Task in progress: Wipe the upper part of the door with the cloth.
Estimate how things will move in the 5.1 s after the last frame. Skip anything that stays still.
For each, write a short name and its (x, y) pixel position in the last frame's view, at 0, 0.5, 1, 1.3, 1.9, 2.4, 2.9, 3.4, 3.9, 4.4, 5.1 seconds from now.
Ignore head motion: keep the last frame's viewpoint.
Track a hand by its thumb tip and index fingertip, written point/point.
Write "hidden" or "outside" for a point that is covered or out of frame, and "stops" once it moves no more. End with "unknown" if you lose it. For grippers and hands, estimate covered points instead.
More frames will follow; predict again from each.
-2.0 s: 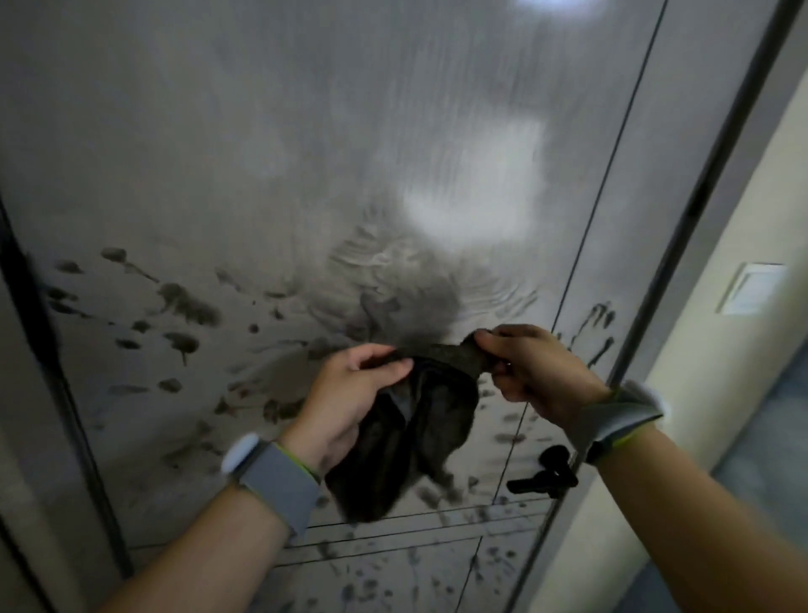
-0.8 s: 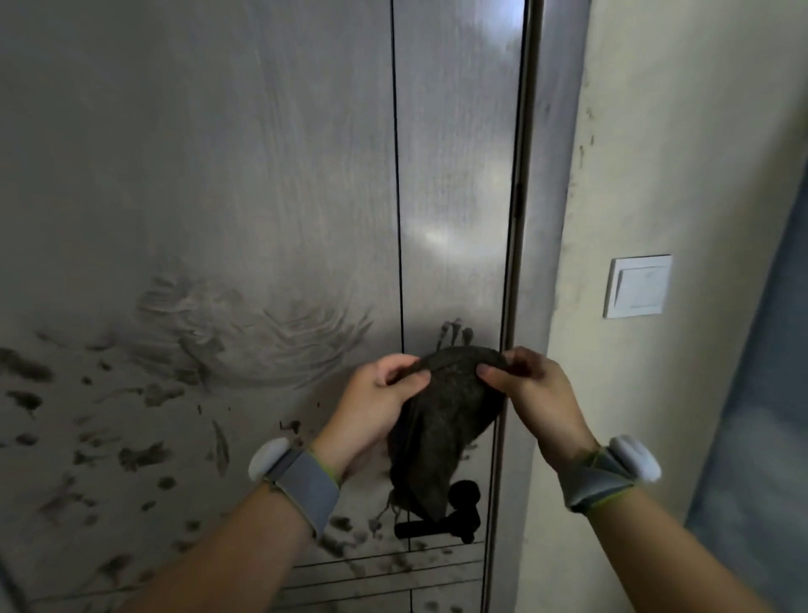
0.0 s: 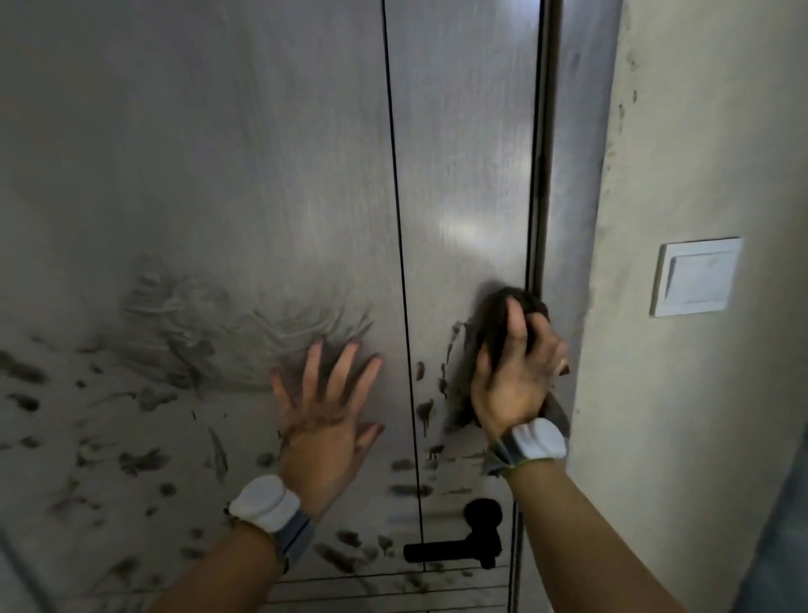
dark olive cloth: (505, 331) (468, 327) (403, 334) (398, 294) (347, 328) (368, 304) (326, 269) (336, 264) (336, 240) (207, 246) (159, 311)
left hand: (379, 433)/(370, 359) (377, 429)/(371, 354) (329, 412)/(323, 352) (303, 398)/(309, 353) (251, 413)/(234, 351) (185, 410)/(174, 352) (192, 408)/(169, 348) (195, 416)/(172, 350) (169, 404)/(165, 347) (134, 406)/(119, 356) (113, 418)/(87, 368)
right hand: (483, 344)/(515, 299) (445, 345)/(481, 306) (384, 364)/(376, 322) (384, 320)/(392, 277) (356, 350)/(336, 310) (367, 321)/(372, 270) (312, 300)/(326, 250) (327, 287)/(340, 240) (326, 272)/(342, 221) (202, 282)/(197, 232) (178, 336)/(135, 304)

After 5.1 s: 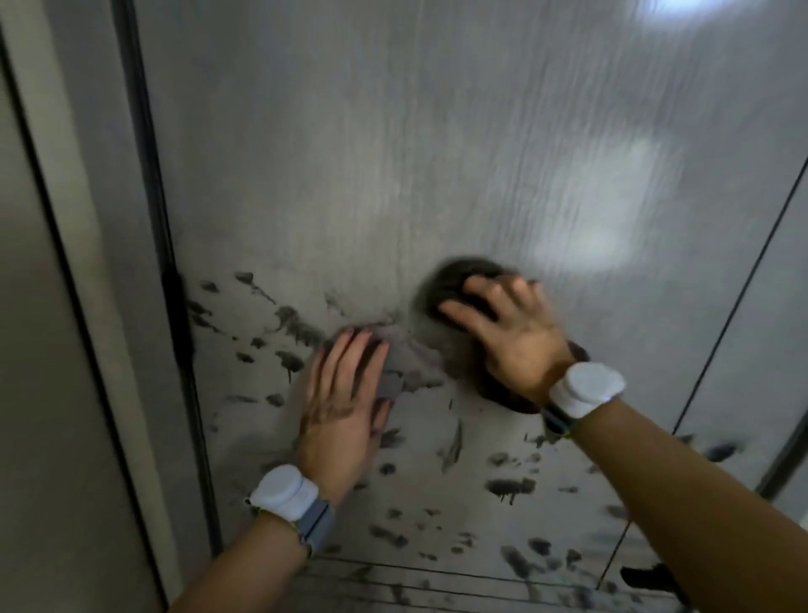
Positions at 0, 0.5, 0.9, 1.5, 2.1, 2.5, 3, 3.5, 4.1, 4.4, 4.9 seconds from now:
dark olive cloth: (477, 297) (423, 336) (389, 334) (532, 367) (492, 394) (393, 362) (320, 355) (283, 339) (258, 261) (216, 358) (235, 530)
left hand: (388, 393)/(379, 340) (352, 410)/(357, 356) (350, 424)/(353, 364) (433, 438)/(440, 362) (425, 433)/(436, 365) (308, 416)/(310, 352) (286, 415)/(295, 356) (239, 414)/(244, 360) (198, 432)/(218, 379) (177, 442)/(195, 399) (215, 510)/(211, 441)
right hand: (489, 326)/(457, 286) (430, 369)/(403, 333) (383, 360)/(363, 333) (527, 396)/(515, 360) (494, 421)/(484, 383) (381, 393)/(388, 351) (322, 378)/(315, 335) (290, 383)/(264, 342) (267, 286)/(244, 231) (214, 388)/(210, 370) (248, 443)/(256, 434)

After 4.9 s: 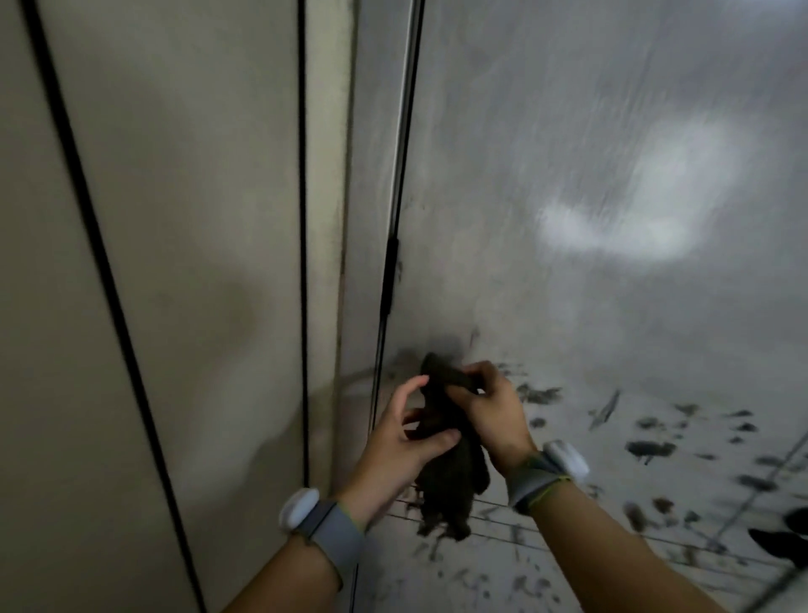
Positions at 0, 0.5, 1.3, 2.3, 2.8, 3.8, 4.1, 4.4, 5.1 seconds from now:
dark olive cloth: (448, 455) (462, 439) (439, 306) (415, 303) (412, 363) (622, 386) outside outside outside
left hand: (459, 434)/(434, 381) (432, 383)/(428, 381) (413, 299)/(417, 262) (363, 357)/(374, 323) (395, 397)/(398, 367) (587, 403)/(625, 390) (771, 458)/(787, 420) outside (687, 428)/(685, 402)
right hand: (450, 387)/(457, 380) (499, 376)/(496, 401) (442, 254)/(454, 206) (418, 308)/(413, 273) (423, 376)/(412, 347) (624, 403)/(611, 379) outside/(800, 408) outside outside

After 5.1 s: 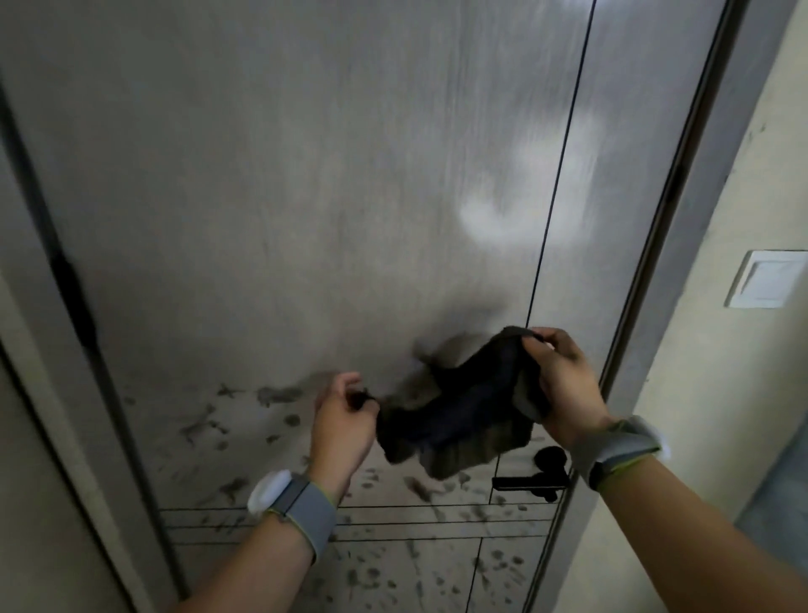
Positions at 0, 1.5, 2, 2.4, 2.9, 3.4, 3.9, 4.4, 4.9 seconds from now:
dark olive cloth: (470, 411) (604, 499) (598, 345) (566, 381) (558, 371) (569, 392) (571, 431) (631, 453) (604, 489)
left hand: (370, 400)/(370, 377) (569, 440)/(571, 432) (529, 390)/(531, 361) (494, 435)/(494, 387) (485, 440)/(481, 381) (489, 443)/(482, 384) (528, 464)/(529, 405) (556, 458)/(561, 401) (561, 470)/(555, 434)
right hand: (525, 337)/(520, 332) (608, 441)/(617, 426) (583, 340)/(613, 310) (558, 383)/(570, 345) (557, 380)/(558, 338) (566, 412)/(562, 368) (584, 443)/(571, 406) (640, 463)/(626, 430) (603, 478)/(597, 456)

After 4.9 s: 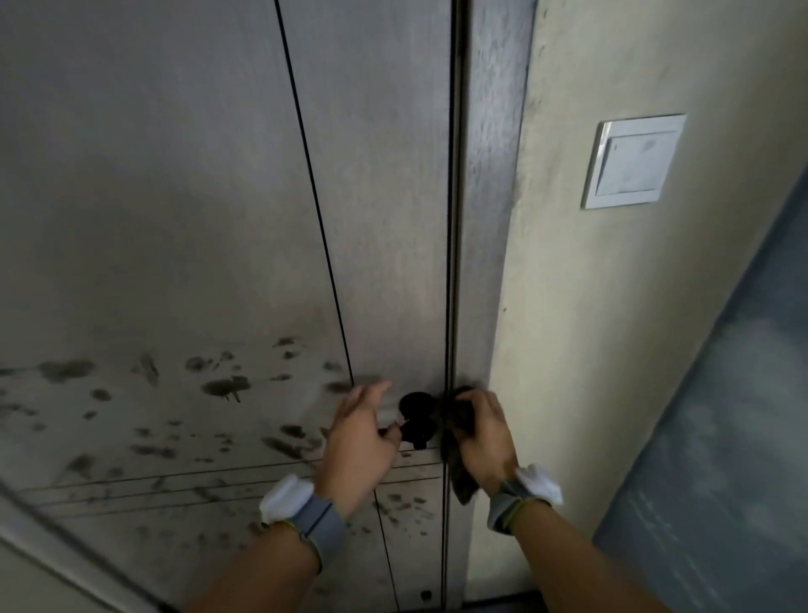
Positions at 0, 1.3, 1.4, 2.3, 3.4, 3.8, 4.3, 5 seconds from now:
dark olive cloth: (458, 436) (315, 404) (265, 405) (361, 387) (235, 388) (238, 374) (233, 367) (19, 396)
left hand: (394, 424)/(393, 383) (285, 416)/(285, 404) (252, 422)/(258, 415) (232, 438)/(244, 416) (166, 431)/(155, 376) (163, 425)/(152, 373) (92, 422)/(97, 378) outside
right hand: (460, 425)/(455, 400) (319, 398)/(348, 387) (273, 398)/(299, 386) (361, 384)/(396, 363) (216, 397)/(194, 369) (228, 388)/(197, 357) (227, 370)/(216, 330) (15, 403)/outside

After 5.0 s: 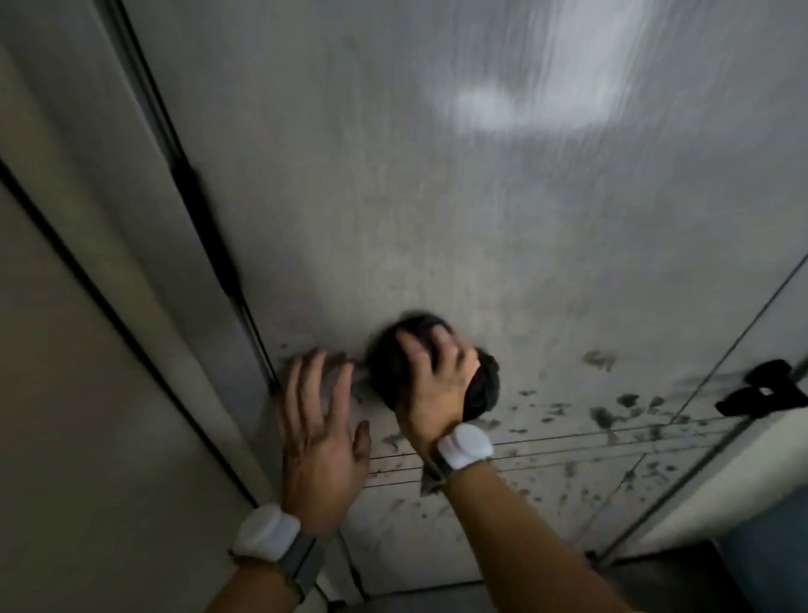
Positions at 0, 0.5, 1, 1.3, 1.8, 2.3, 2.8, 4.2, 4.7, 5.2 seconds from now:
dark olive cloth: (427, 367) (393, 367) (322, 336) (339, 365) (347, 328) (514, 307) (616, 320) (644, 441) outside outside
left hand: (361, 427)/(347, 362) (320, 437)/(325, 375) (292, 418)/(287, 395) (285, 424)/(293, 409) (285, 389)/(296, 371) (411, 396)/(417, 381) (494, 368)/(473, 355) (603, 446)/(589, 432) (738, 463)/(738, 451) (786, 427)/(799, 428)
right hand: (399, 374)/(407, 324) (382, 384)/(363, 350) (302, 354)/(286, 298) (307, 395)/(281, 389) (314, 351)/(289, 338) (489, 315)/(462, 292) (589, 330)/(572, 311) (645, 409)/(657, 390) outside outside

